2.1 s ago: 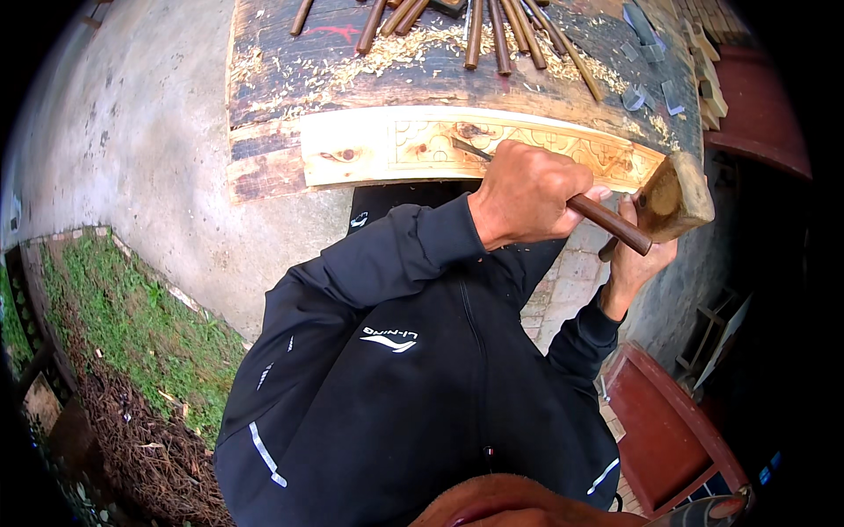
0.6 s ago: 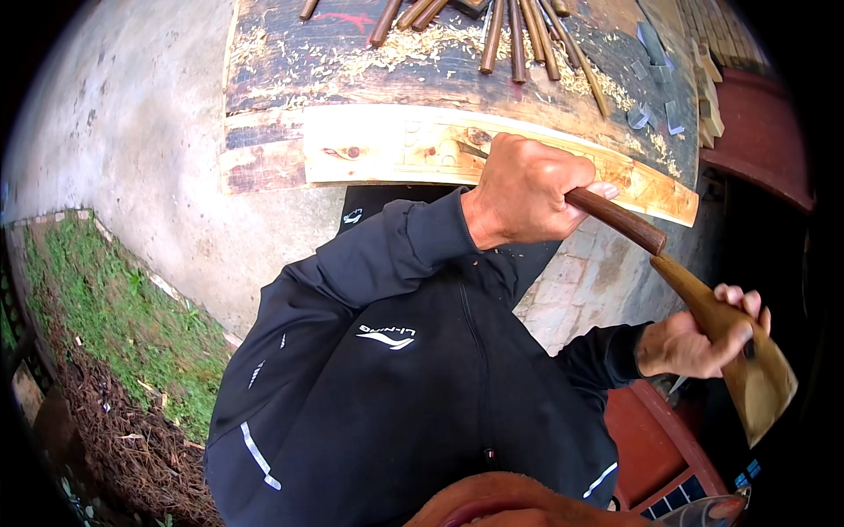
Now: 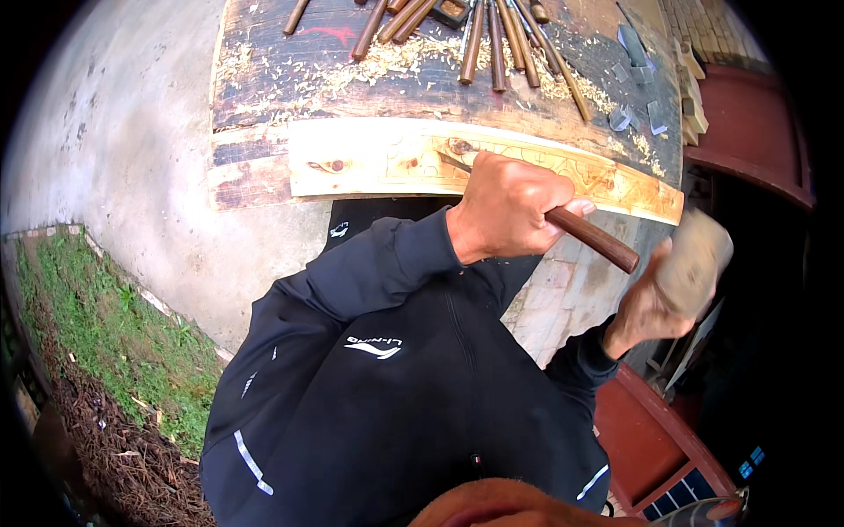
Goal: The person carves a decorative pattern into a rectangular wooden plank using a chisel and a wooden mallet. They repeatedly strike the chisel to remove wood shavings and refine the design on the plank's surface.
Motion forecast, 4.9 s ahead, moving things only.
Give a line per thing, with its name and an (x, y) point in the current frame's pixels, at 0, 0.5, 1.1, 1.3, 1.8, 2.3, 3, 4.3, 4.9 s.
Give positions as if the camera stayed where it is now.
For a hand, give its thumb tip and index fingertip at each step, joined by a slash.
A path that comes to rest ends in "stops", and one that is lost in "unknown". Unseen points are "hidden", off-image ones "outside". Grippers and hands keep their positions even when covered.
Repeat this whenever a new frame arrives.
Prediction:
chisel with dark wooden handle: (545, 211) (380, 66) (397, 75) (399, 74) (427, 74) (497, 76) (431, 95) (512, 110) (546, 161)
wooden mallet: (690, 270) (598, 197) (557, 172) (557, 172) (556, 171) (552, 167) (639, 92) (731, 196) (664, 200)
left hand: (585, 197)/(539, 205) (396, 7)/(407, 69) (404, 19)/(402, 91) (408, 20)/(405, 93) (468, 33)/(439, 98) (549, 76)/(500, 111) (483, 62)/(453, 112) (535, 127)/(513, 129) (567, 163)/(542, 161)
right hand: (659, 237)/(705, 236) (564, 199)/(570, 194) (528, 179)/(540, 171) (528, 180)/(540, 170) (529, 179)/(541, 169) (530, 178)/(542, 163) unknown

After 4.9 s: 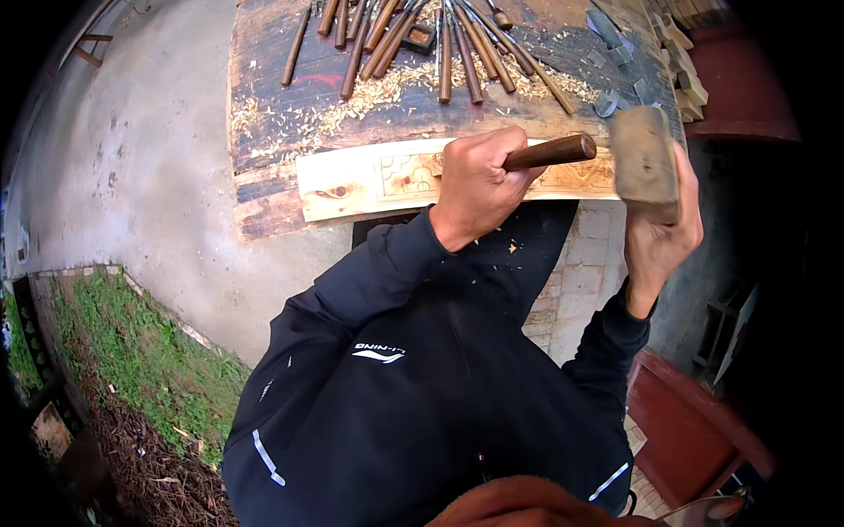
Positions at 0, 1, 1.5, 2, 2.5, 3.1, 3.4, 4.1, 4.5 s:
chisel with dark wooden handle: (520, 158) (545, 227) (545, 220) (556, 157) (543, 211) (545, 217) (551, 218) (543, 216) (545, 209)
wooden mallet: (646, 169) (600, 184) (603, 184) (601, 201) (724, 322) (700, 276) (697, 281) (703, 294) (708, 295)
left hand: (541, 156)/(515, 158) (590, 220)/(554, 217) (589, 211)/(552, 212) (576, 153)/(549, 164) (585, 198)/(538, 207) (586, 213)/(542, 212) (587, 218)/(549, 219) (583, 210)/(545, 212) (580, 199)/(539, 207)
right hand: (645, 166)/(662, 143) (568, 201)/(573, 200) (569, 206)/(577, 212) (564, 199)/(577, 192) (726, 285)/(753, 268) (663, 226)/(681, 226) (657, 239)/(687, 235) (661, 239)/(703, 237) (667, 239)/(704, 239)

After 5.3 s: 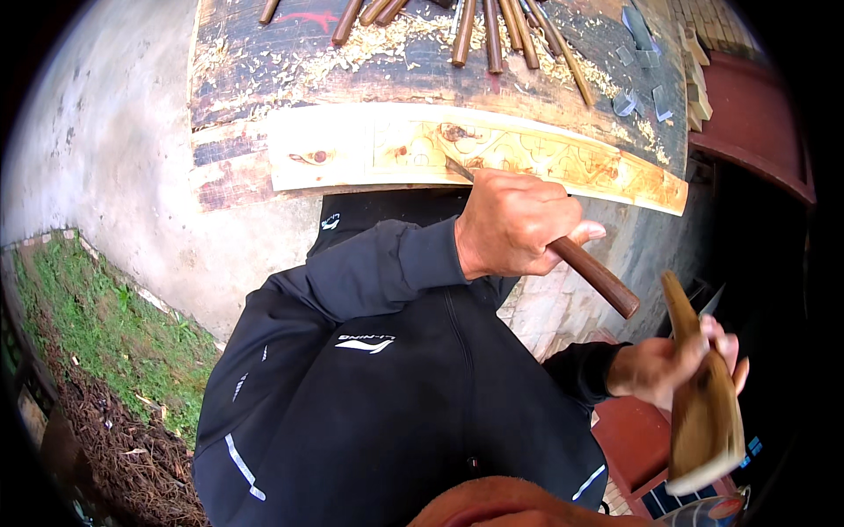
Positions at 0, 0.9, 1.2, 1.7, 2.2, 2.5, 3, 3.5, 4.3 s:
chisel with dark wooden handle: (549, 238) (551, 211) outside outside outside (453, 22) (356, 134) (361, 131) (387, 121)
wooden mallet: (703, 395) (636, 231) (592, 187) (547, 169) (542, 168) (533, 174) (535, 141) (525, 144) (537, 133)
left hand: (593, 234)/(548, 230) (580, 179)/(532, 183) outside unknown
right hand: (706, 339)/(733, 349) (608, 220)/(618, 218) (561, 188)/(576, 182) (535, 179)/(567, 156) (531, 181)/(566, 156) (525, 187)/(560, 162) (537, 153)/(557, 116) (523, 149)/(537, 121) (531, 142)/(556, 110)

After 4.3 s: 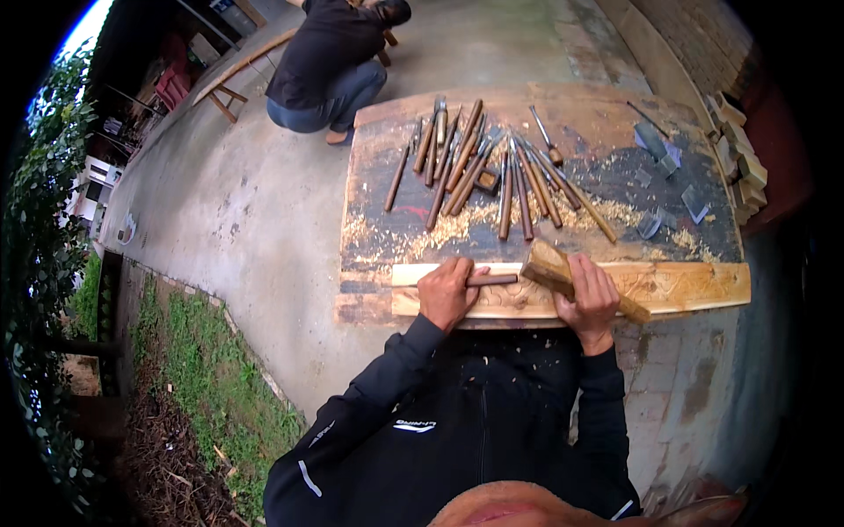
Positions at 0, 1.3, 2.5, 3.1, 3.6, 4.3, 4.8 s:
chisel with dark wooden handle: (459, 281) (393, 269) (483, 290) (452, 277) (425, 266) (458, 271) (419, 267)
wooden mallet: (567, 277) (569, 276) (652, 309) (503, 266) (490, 241) (661, 191) (497, 251)
left hand: (482, 271)/(469, 271) (377, 245)/(415, 273) (510, 272)/(498, 287) (505, 280)/(501, 276) (452, 246)/(453, 282) (488, 258)/(480, 290) (445, 243)/(448, 275)
right hand: (568, 285)/(574, 253) (572, 284)/(576, 251) (579, 279)/(624, 218) (541, 254)/(499, 220) (518, 242)/(513, 189) (519, 222)/(508, 189) (501, 250)/(486, 210)

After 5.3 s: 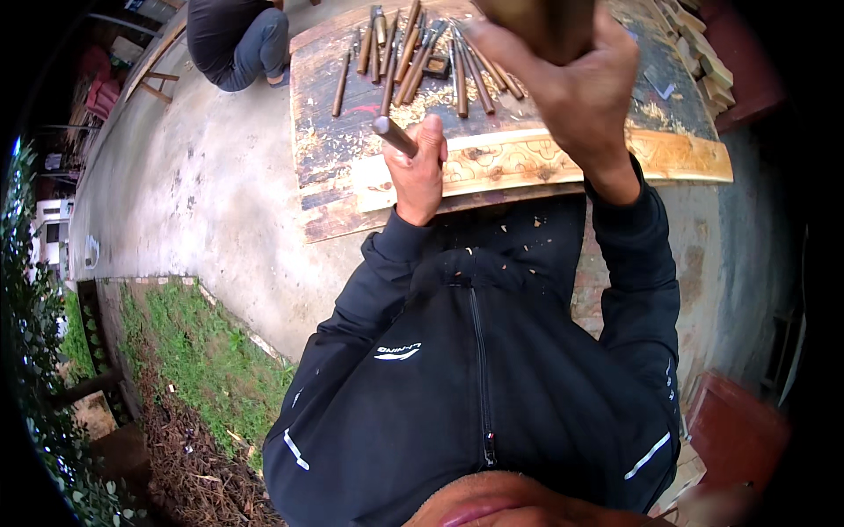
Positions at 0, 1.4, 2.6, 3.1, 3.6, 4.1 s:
chisel with dark wooden handle: (402, 144) (385, 161) (466, 187) (405, 179) (340, 174) (362, 156)
wooden mallet: (543, 24) (463, 99) (552, 155) (502, 176) (575, 113) (544, 135)
left hand: (436, 117)/(442, 154) (413, 133)/(421, 168) (473, 151)/(471, 176) (486, 155)/(482, 175) (333, 137)/(367, 161) (376, 120)/(389, 160)
right hand: (494, 52)/outside (469, 113)/(454, 49) (547, 114)/(547, 63) (545, 153)/(545, 101) (545, 143)/(563, 121) (529, 157)/(539, 138)

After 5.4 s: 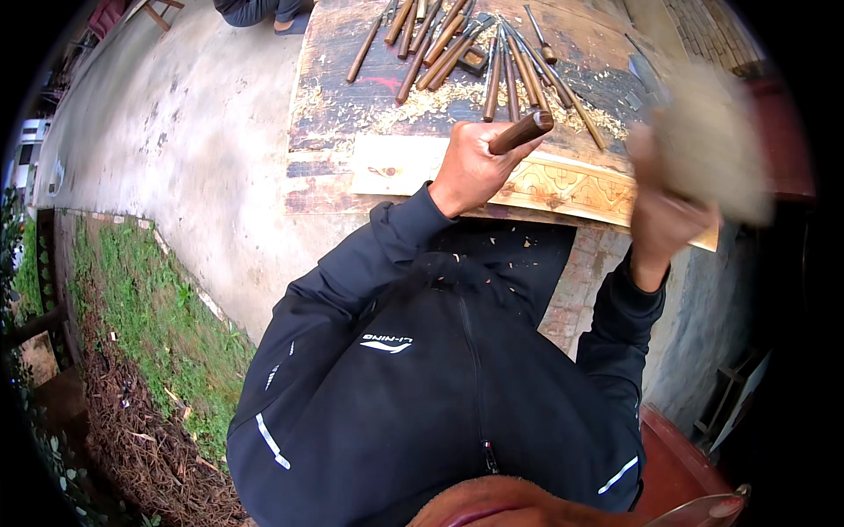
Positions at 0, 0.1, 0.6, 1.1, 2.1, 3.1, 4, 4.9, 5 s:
chisel with dark wooden handle: (504, 142) (499, 134) (406, 104) (486, 103) (443, 86) (514, 143) (366, 105) (377, 125) (382, 126)
wooden mallet: (699, 138) (590, 104) (604, 147) (636, 133) (637, 142) (708, 201) (666, 183) (634, 160) (625, 153)
left hand: (535, 142)/(532, 137) (525, 134)/(518, 138) (432, 81)/(436, 127) (509, 97)/(491, 132) (474, 73)/(464, 114) (539, 142)/(525, 144) (376, 71)/(403, 115) (382, 90)/(401, 136) (388, 95)/(407, 139)
right hand: (655, 134)/(676, 98) (613, 128)/(618, 76) (588, 163)/(623, 121) (608, 149)/(646, 125) (606, 153)/(647, 132) (676, 155)/(705, 146) (623, 170)/(646, 157) (580, 168)/(602, 151) (573, 162)/(598, 144)

